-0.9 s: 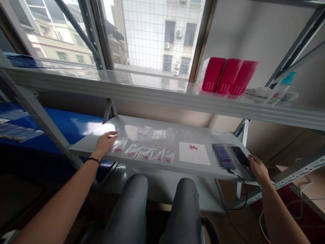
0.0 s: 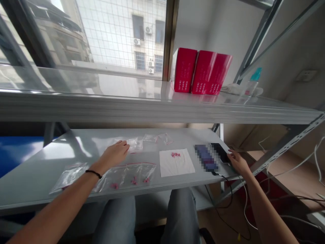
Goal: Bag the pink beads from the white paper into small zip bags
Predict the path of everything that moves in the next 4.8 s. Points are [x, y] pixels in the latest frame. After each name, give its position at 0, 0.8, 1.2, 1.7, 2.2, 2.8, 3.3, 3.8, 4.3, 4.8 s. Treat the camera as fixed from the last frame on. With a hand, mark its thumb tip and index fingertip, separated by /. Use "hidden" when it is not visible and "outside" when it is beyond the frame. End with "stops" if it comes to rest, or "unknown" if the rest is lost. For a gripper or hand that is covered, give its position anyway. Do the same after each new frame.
small clear zip bag: hidden [127, 144] [123, 141] [123, 150] [129, 179] [141, 233] [147, 242] outside [147, 225] [170, 163]
left hand: [128, 150]/[128, 153] [131, 147]/[131, 151] [124, 142]/[125, 144] [126, 147]/[128, 148] [131, 164]/[138, 154] [142, 227]/[154, 219] [144, 243]/[156, 234] outside/[159, 239] [153, 236]/[159, 210] [176, 161]/[175, 154]
right hand: [229, 154]/[228, 151] [232, 156]/[229, 152] [229, 158]/[225, 156] [231, 157]/[225, 155] [232, 155]/[228, 150] outside outside outside [194, 173]/[189, 168] [181, 154]/[179, 154]

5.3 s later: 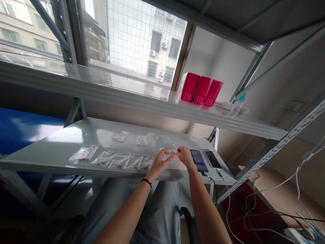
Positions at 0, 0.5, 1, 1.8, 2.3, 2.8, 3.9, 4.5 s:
small clear zip bag: [168, 156] [166, 155] [164, 154] [162, 155] [162, 156] [140, 187] [143, 216] [144, 216]
left hand: [173, 155]/[172, 151] [172, 154]/[171, 150] [169, 152]/[170, 149] [169, 151]/[169, 149] [167, 150]/[168, 148] [134, 183]/[146, 175] [142, 209]/[141, 216] [143, 209]/[140, 218]
right hand: [179, 152]/[177, 152] [177, 147]/[174, 146] [175, 155]/[173, 155] [176, 148]/[174, 149] [176, 161]/[174, 160] unknown

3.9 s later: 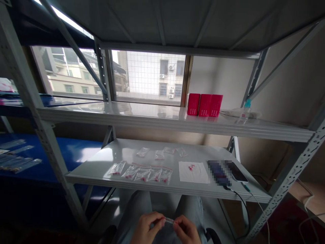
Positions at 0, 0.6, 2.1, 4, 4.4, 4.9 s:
small clear zip bag: [167, 226] [169, 228] [121, 169] [126, 169] stops
small clear zip bag: [143, 152] [143, 152] [143, 152] hidden outside outside
left hand: [166, 219]/[166, 228] [167, 219]/[165, 229] [127, 164]/[123, 167] [156, 239]/[163, 230] outside/[160, 237] outside/[158, 235]
right hand: [174, 223]/[174, 230] [175, 223]/[176, 230] [192, 223]/[192, 229] outside outside outside

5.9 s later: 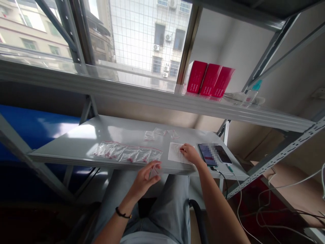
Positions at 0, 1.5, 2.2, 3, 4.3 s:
small clear zip bag: [154, 171] [155, 168] [154, 168] [153, 193] [121, 151]
left hand: [160, 177]/[161, 165] [162, 170]/[163, 163] [151, 170]/[159, 164] [152, 187]/[151, 192] [128, 142]/[127, 144]
right hand: [181, 150]/[179, 152] [180, 147]/[179, 149] [159, 168]/[152, 168] [159, 187]/[160, 194] [182, 187]/[183, 194]

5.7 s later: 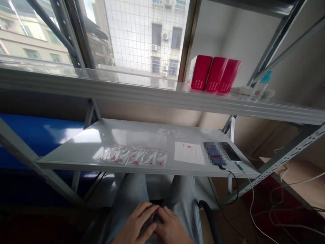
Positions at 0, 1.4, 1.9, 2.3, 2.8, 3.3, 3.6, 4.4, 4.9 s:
small clear zip bag: hidden hidden [189, 206] [178, 188] [172, 192] [168, 194] [168, 194] [166, 199] [180, 150]
left hand: [151, 227]/[158, 208] outside [182, 202]/[185, 206] [166, 191]/[173, 189] [160, 192]/[169, 191] [158, 195]/[165, 192] [158, 194]/[165, 192] [169, 211]/[171, 184] [185, 151]/[184, 145]
right hand: [152, 234]/[148, 226] [199, 192]/[195, 191] [196, 205]/[192, 196] [187, 182]/[185, 184] [178, 187]/[179, 188] [174, 191]/[172, 188] [172, 191]/[170, 191] [177, 213]/[165, 213] [194, 146]/[190, 144]

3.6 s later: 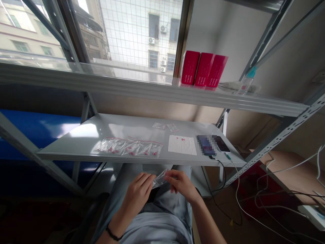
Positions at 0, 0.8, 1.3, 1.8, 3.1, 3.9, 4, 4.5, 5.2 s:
small clear zip bag: [160, 179] [157, 183] [173, 141] [176, 141] [177, 141] [170, 138] stops
pink beads: [182, 139] [182, 139] [182, 139] [182, 139] [177, 140] [170, 139] stops
left hand: [151, 180]/[157, 178] [161, 194]/[164, 172] [177, 142]/[176, 137] [182, 139]/[182, 139] [182, 140]/[181, 137] [173, 135]/[172, 133] [173, 135]/[173, 133] [175, 135]/[172, 132] [176, 137]/[175, 133]
right hand: [164, 178]/[163, 178] [167, 194]/[156, 194] [187, 138]/[184, 137] [183, 139]/[181, 140] [186, 137]/[184, 138] [178, 138]/[176, 139] [178, 138]/[176, 139] [174, 145]/[172, 146] [180, 130]/[176, 131]

